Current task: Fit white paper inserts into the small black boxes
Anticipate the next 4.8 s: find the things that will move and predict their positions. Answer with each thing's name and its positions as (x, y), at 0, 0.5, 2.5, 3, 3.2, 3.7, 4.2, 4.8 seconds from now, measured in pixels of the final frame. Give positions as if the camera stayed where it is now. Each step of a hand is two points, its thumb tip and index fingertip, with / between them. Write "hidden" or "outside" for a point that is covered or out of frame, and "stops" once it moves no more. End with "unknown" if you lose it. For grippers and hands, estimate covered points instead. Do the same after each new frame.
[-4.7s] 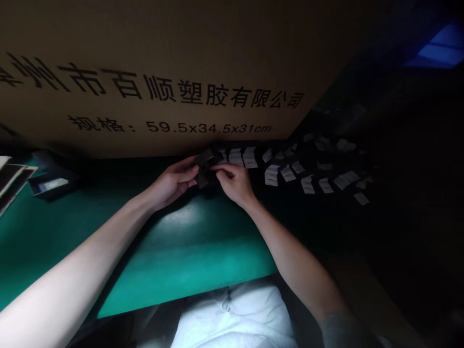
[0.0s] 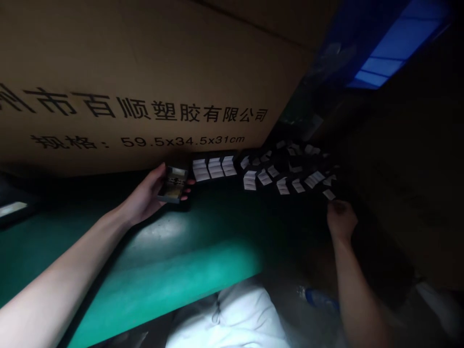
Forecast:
white paper lid insert: hidden hidden hidden hidden hidden (276, 137) (184, 183) (188, 185)
left hand: (170, 163)/(187, 171) (168, 163)/(186, 172) (165, 168)/(182, 176) (164, 171)/(183, 178) (165, 169)/(183, 178) (169, 165)/(188, 178) (167, 164)/(184, 179) (181, 188)/(182, 177)
right hand: (330, 201)/(331, 202) (325, 197)/(323, 195) unknown

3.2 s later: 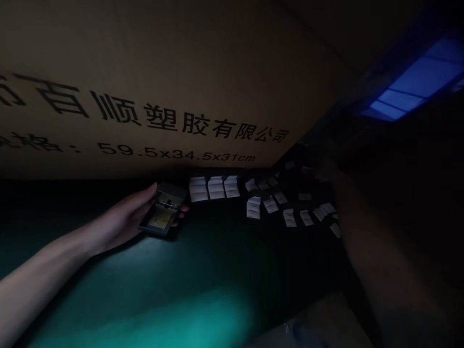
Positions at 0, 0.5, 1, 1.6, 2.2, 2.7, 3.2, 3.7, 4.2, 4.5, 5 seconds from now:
small black hinged box: (163, 210) (164, 212) (162, 208) (169, 210) (178, 201) (177, 206) (172, 208) stops
white paper lid insert: hidden (293, 162) (175, 210) (180, 210) (175, 212) (168, 214) (168, 209) (172, 207) stops
left hand: (155, 185)/(177, 195) (160, 183)/(182, 197) (158, 182)/(177, 199) (171, 215)/(174, 198) (176, 220)/(182, 190) (179, 221)/(186, 196) (177, 218)/(180, 201) (175, 218)/(187, 194) (172, 210)/(180, 191) (171, 214)/(185, 195) (176, 218)/(182, 198)

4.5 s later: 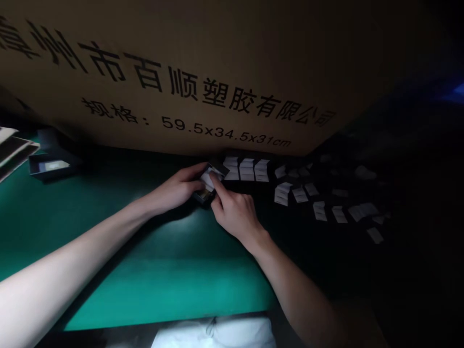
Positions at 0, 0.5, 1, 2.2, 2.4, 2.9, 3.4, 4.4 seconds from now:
left hand: (206, 184)/(218, 171) (211, 188)/(216, 173) (203, 188)/(214, 172) (211, 185)/(220, 163) stops

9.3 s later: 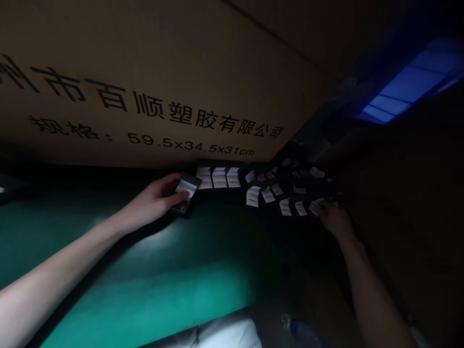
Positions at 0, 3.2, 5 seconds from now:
open black box with yellow glue inside: hidden (26, 229) (17, 195)
right hand: (317, 207)/(315, 206) (18, 192)/(8, 187) (117, 234)/(98, 219)

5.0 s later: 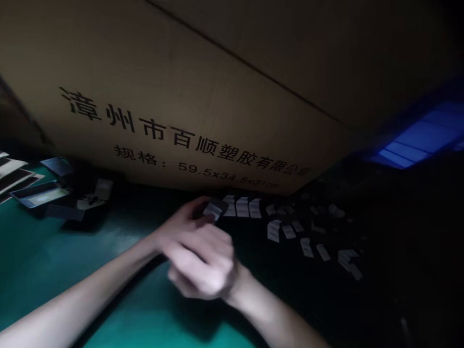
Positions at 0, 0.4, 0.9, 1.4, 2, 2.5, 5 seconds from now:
right hand: (168, 255)/(156, 238) (345, 250)/(344, 243) (324, 246)/(321, 246) (326, 247)/(316, 243) (325, 242)/(326, 245) (320, 244)/(322, 235) (231, 233)/(230, 223)

